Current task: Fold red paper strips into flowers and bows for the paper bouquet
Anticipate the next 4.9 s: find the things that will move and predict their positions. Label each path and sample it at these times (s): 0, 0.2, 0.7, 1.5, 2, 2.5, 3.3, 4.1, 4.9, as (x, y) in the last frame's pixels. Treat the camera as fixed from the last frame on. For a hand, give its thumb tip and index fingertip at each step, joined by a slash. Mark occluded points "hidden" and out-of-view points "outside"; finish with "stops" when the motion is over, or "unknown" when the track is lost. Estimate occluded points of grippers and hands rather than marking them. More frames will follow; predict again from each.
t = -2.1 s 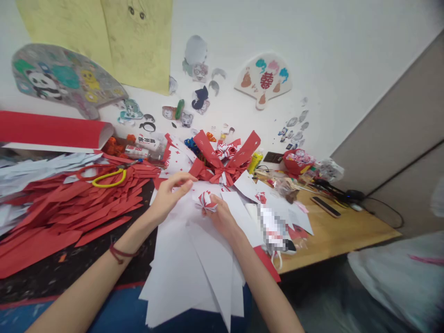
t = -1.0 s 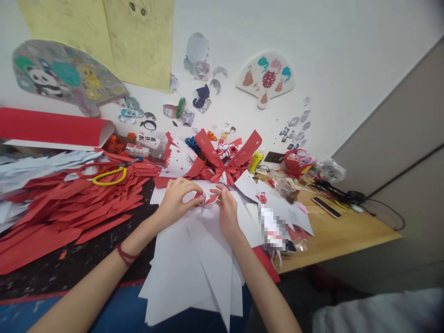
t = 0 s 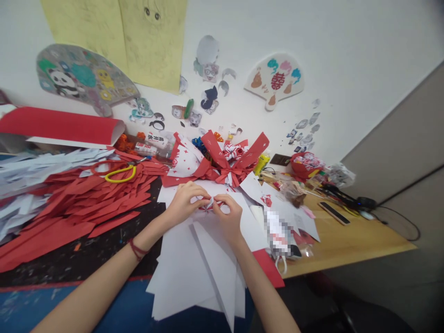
red and white folded paper flower: (207, 204) (208, 204) (208, 204) (208, 197) (210, 199) (210, 200) (208, 201) (188, 179) (185, 191)
left hand: (210, 201)/(210, 200) (211, 201)/(209, 202) (208, 197)/(210, 199) (205, 204)/(204, 207) (207, 206)/(207, 206) (209, 205)/(208, 204) (206, 202)/(205, 203) (181, 177)/(180, 176) (184, 185)/(180, 186)
right hand: (215, 201)/(214, 201) (216, 201)/(214, 202) (216, 200)/(214, 202) (213, 203)/(207, 207) (214, 206)/(211, 209) (216, 204)/(214, 208) (213, 203)/(212, 208) (201, 171)/(185, 175) (187, 186)/(184, 191)

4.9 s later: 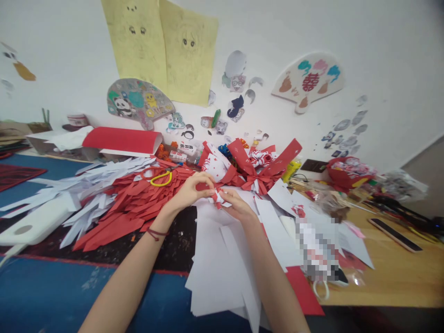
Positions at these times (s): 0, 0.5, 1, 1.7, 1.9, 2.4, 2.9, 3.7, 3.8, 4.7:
red and white folded paper flower: (218, 197) (218, 193) (220, 193) (215, 193) (216, 192) (216, 189) (215, 193) (193, 200) (193, 201) (190, 199)
left hand: (218, 192)/(214, 192) (218, 184)/(214, 183) (222, 196)/(223, 190) (218, 187)/(216, 185) (216, 184)/(216, 186) (215, 192)/(212, 196) (214, 199)/(214, 199) (190, 212)/(189, 218) (190, 213)/(188, 219) (189, 209)/(189, 211)
right hand: (220, 193)/(216, 197) (220, 188)/(217, 193) (223, 183)/(218, 186) (222, 184)/(219, 184) (222, 185)/(220, 185) (221, 194)/(219, 194) (221, 199)/(219, 202) (196, 214)/(197, 219) (198, 215)/(197, 219) (196, 208)/(196, 211)

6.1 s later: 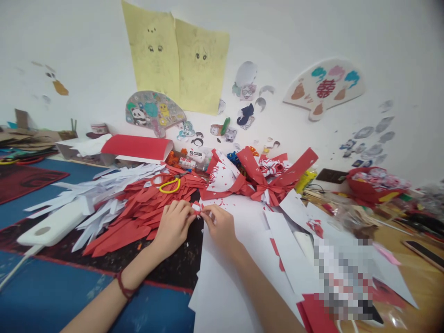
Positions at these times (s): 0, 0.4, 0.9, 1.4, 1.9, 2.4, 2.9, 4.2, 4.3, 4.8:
left hand: (194, 214)/(193, 217) (195, 213)/(194, 216) (195, 212)/(193, 214) (193, 211)/(191, 212) (190, 210)/(189, 212) (185, 205)/(186, 204) (193, 213)/(191, 212) (196, 217)/(199, 213) stops
right hand: (203, 213)/(202, 214) (199, 216)/(203, 220) (201, 218)/(202, 224) (201, 220)/(201, 225) (200, 223)/(200, 229) (204, 219)/(205, 226) (207, 214)/(204, 217) (199, 220)/(202, 219) (200, 219)/(201, 217) (202, 217)/(202, 216)

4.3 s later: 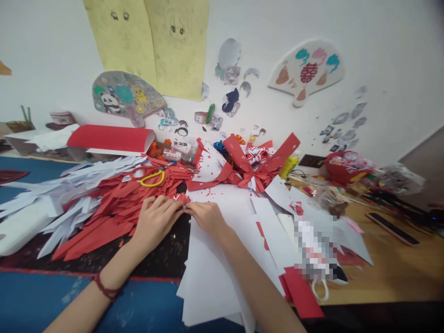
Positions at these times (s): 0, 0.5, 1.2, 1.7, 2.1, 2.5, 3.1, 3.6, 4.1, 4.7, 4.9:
red and white folded paper flower: (182, 201) (182, 199) (183, 203) (186, 204) (185, 204) (184, 202) (183, 205) (183, 205) (182, 203) (184, 209) (183, 209)
left hand: (182, 209)/(183, 204) (180, 209)/(183, 205) (182, 213)/(180, 215) (183, 214)/(186, 212) (183, 211)/(182, 211) (182, 208)/(180, 207) (180, 208)/(180, 208) (181, 207)/(179, 207) (177, 205)/(175, 203) (175, 203)/(174, 206) (174, 202)/(172, 205)
right hand: (186, 211)/(187, 209) (187, 209)/(188, 208) (191, 212)/(190, 217) (192, 213)/(192, 217) (189, 209)/(189, 211) (189, 207)/(189, 208) (189, 206)/(189, 210) (187, 205)/(187, 207) (177, 215)/(179, 198) (177, 221)/(177, 201) (177, 220)/(177, 197)

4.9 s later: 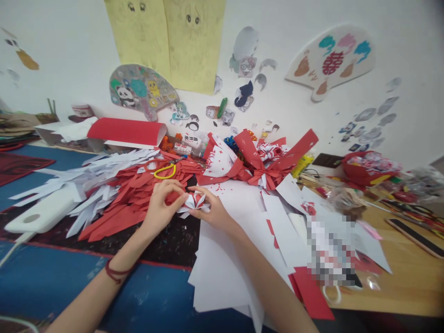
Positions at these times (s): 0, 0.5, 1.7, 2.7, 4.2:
left hand: (187, 194)/(184, 197) (188, 195)/(184, 193) (191, 202)/(192, 202) (196, 210)/(196, 210) (194, 202)/(194, 204)
right hand: (190, 212)/(190, 190) (190, 213)/(189, 190) (194, 203)/(196, 191) (202, 206)/(202, 214) (197, 204)/(202, 207)

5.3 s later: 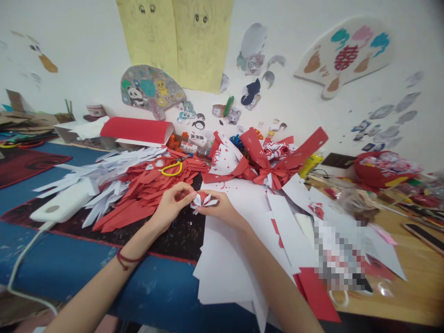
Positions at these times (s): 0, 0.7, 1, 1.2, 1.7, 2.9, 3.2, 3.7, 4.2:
red and white folded paper flower: (203, 201) (204, 199) (204, 199) (204, 198) (202, 198) (201, 190) (199, 193) stops
left hand: (197, 194)/(194, 196) (203, 202)/(204, 195) (200, 198)/(202, 195) (199, 196)/(200, 195) (198, 195)/(198, 196) (196, 201)/(202, 196) (198, 202)/(199, 203) (193, 208)/(199, 212) (201, 205)/(200, 203)
right hand: (198, 211)/(195, 195) (198, 210)/(197, 194) (198, 209)/(198, 192) (198, 203)/(200, 192) (201, 199)/(200, 189) (204, 198)/(203, 203) (204, 199)/(203, 202) (204, 207)/(202, 212) (208, 201)/(205, 202)

